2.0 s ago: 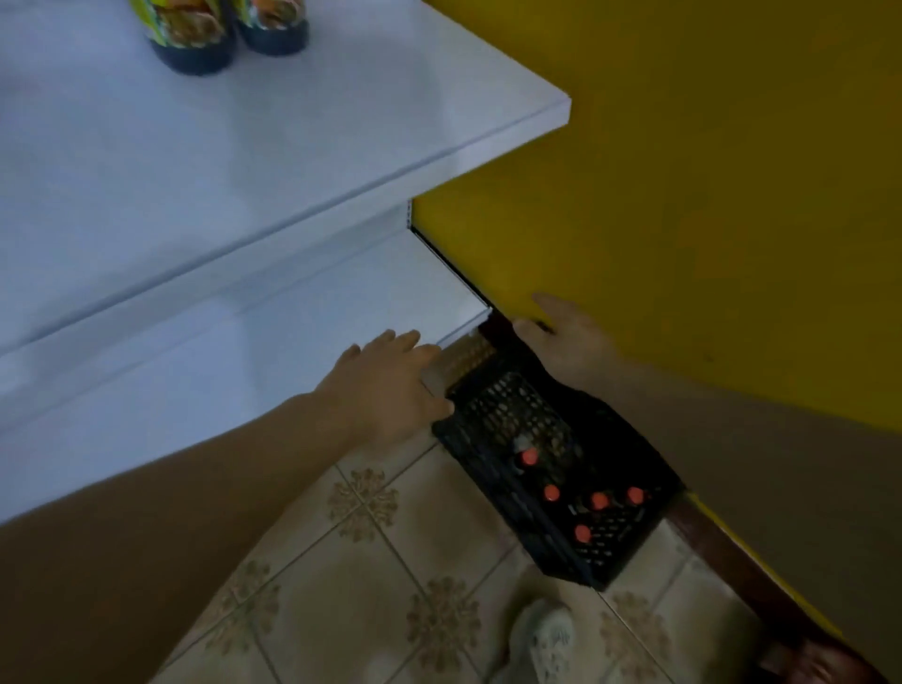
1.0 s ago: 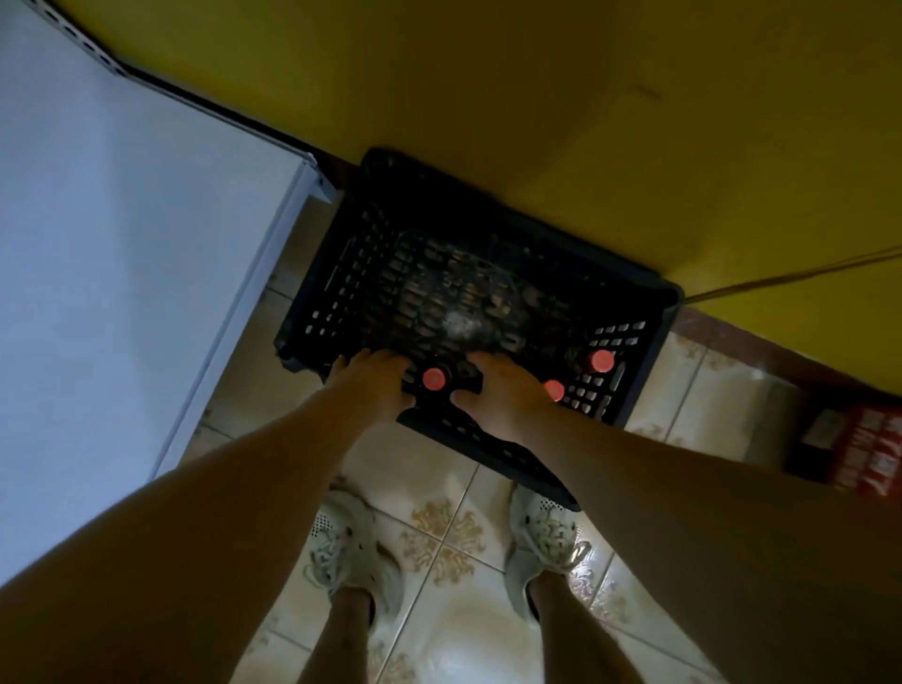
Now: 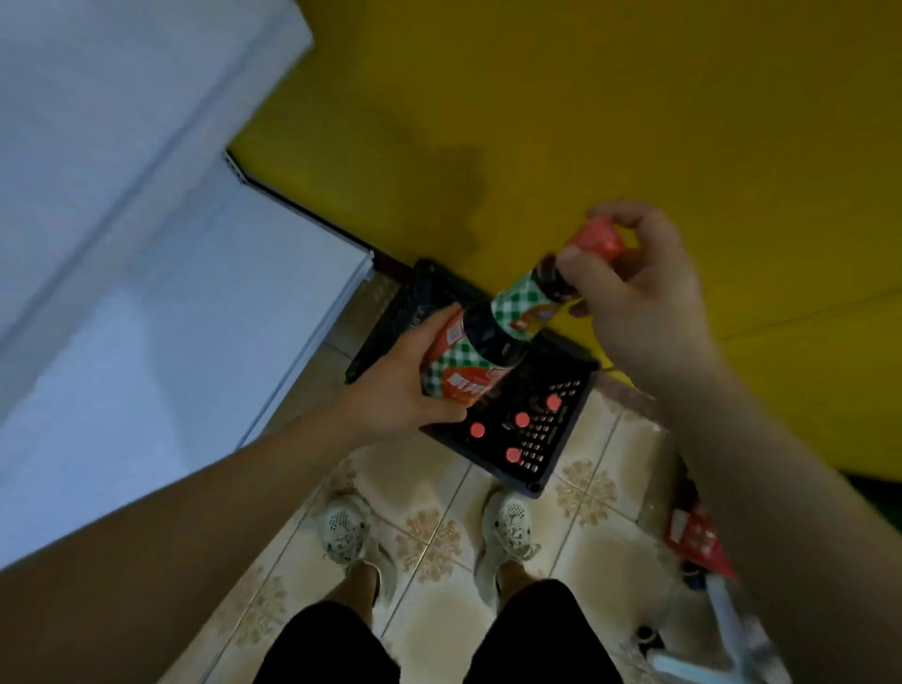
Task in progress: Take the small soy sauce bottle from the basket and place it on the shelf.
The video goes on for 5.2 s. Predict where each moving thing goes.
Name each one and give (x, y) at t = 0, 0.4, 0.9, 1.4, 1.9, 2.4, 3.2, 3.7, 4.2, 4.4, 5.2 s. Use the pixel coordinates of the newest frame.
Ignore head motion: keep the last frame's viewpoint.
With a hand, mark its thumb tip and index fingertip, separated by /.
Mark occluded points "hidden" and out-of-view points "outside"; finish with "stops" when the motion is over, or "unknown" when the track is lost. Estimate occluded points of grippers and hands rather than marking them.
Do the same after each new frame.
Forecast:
soy sauce bottle with red and green checked label: (500, 327) hidden hidden hidden hidden hidden outside outside outside outside outside

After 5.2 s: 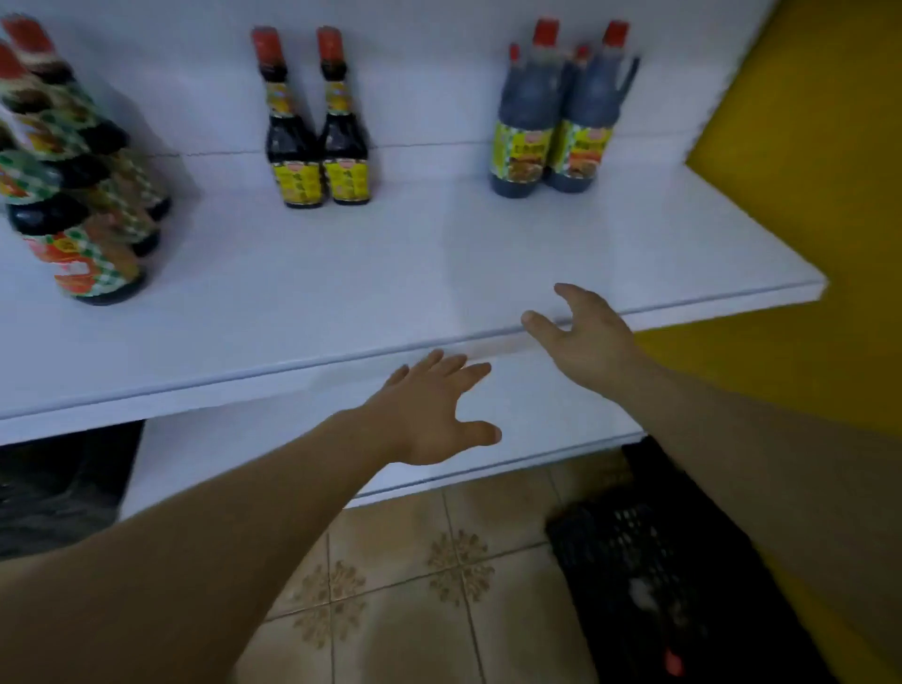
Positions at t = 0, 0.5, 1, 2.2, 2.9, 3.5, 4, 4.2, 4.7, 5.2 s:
light soy sauce bottle with red and green checked label: hidden outside outside hidden hidden hidden hidden hidden (36, 164) (120, 193)
left hand: (502, 425)/(490, 355) (793, 678)/(758, 597) outside/(753, 681) unknown
right hand: (524, 309)/(556, 281) (871, 620)/(875, 599) outside unknown

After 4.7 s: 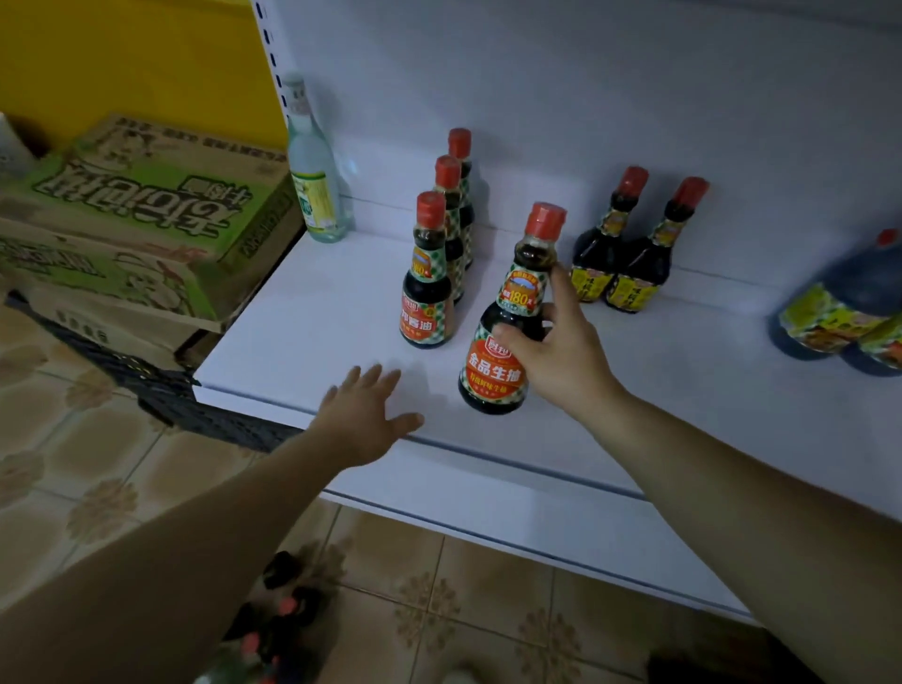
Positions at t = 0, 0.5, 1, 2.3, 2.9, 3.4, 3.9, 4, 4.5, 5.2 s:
light soy sauce bottle with red and green checked label: (510, 322) (504, 295) (498, 239) (503, 229) stops
left hand: (421, 409)/(396, 360) (427, 385)/(403, 341) (428, 385)/(405, 341) (465, 428)/(442, 370) outside outside outside outside outside unknown
right hand: (494, 322)/(537, 252) (489, 309)/(509, 272) (485, 247)/(504, 224) (526, 340)/(565, 303) outside outside outside outside outside unknown

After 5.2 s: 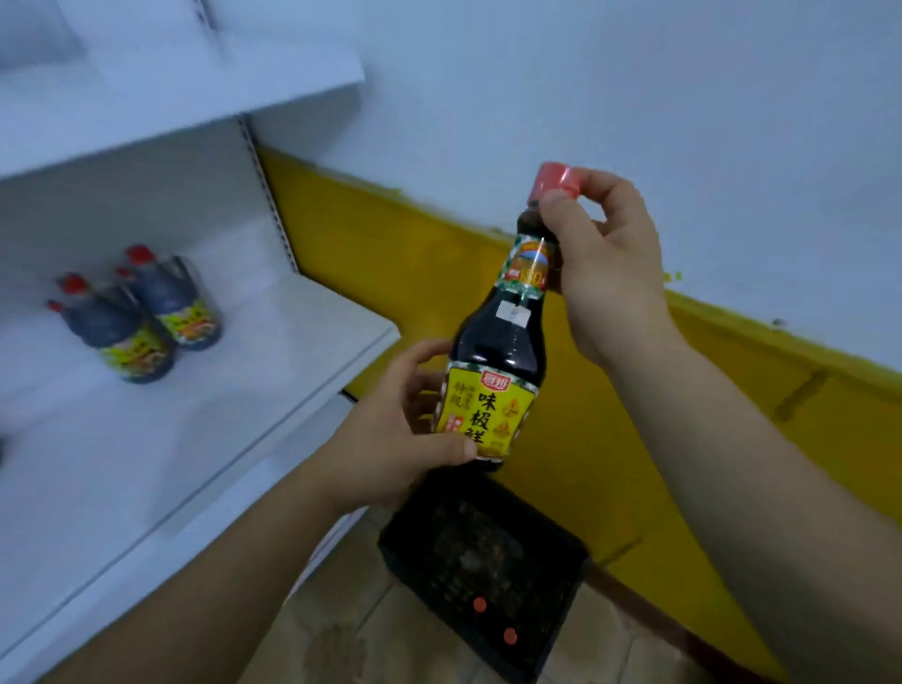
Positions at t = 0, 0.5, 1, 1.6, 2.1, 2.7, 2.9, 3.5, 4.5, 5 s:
small yellow-label soy sauce bottle with white sticker: (507, 336) (226, 383) outside outside outside outside outside stops
left hand: (483, 463)/(461, 352) (280, 563)/(172, 442) outside outside outside outside outside outside (407, 623)/(404, 575) (471, 602)/(467, 574)
right hand: (539, 195)/(553, 180) (155, 325)/(147, 289) outside outside outside outside outside outside/(11, 382) (448, 559)/(465, 529) (497, 595)/(506, 570)

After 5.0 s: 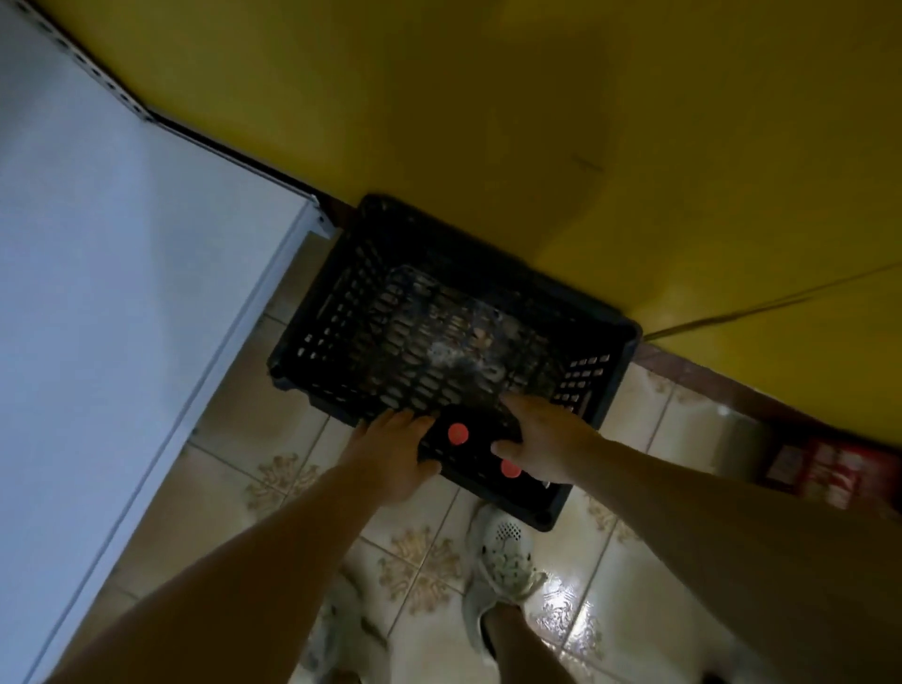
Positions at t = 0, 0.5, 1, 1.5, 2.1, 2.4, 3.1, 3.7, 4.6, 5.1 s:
small yellow-label soy sauce bottle: (458, 430) (443, 430) (273, 385) hidden hidden hidden hidden hidden hidden hidden
left hand: (441, 457)/(432, 406) (424, 442)/(419, 406) (286, 518)/(310, 350) unknown
right hand: (487, 440)/(499, 389) (453, 433)/(448, 413) (148, 270)/(197, 49) unknown

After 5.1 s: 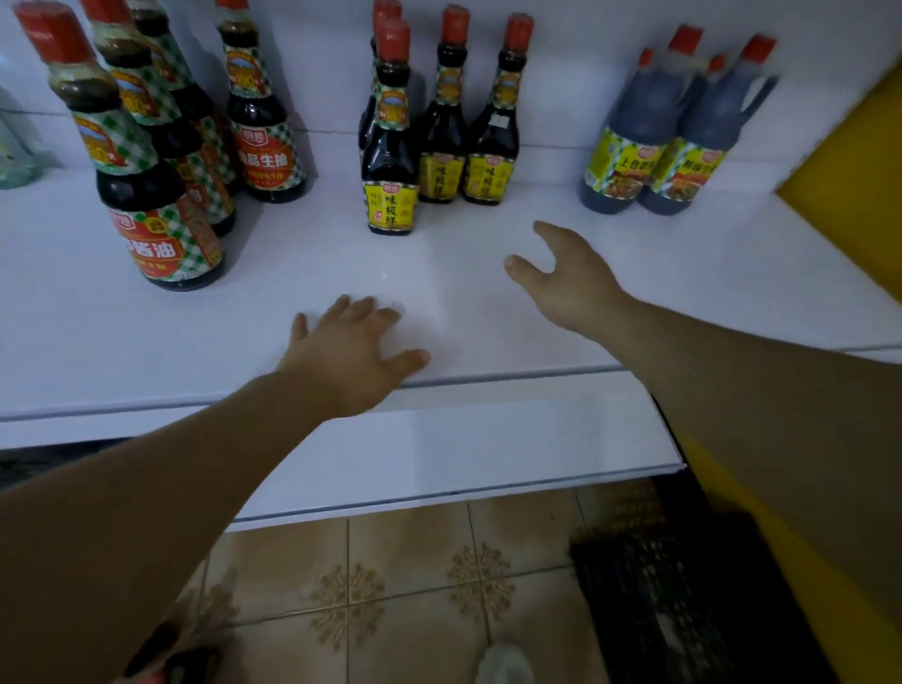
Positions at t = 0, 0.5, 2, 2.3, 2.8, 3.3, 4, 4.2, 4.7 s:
small yellow-label soy sauce bottle: hidden outside outside outside hidden hidden hidden hidden (520, 147)
left hand: (422, 348)/(399, 302) (813, 592)/(759, 509) outside outside unknown
right hand: (510, 255)/(539, 220) (832, 508)/(856, 485) outside outside unknown

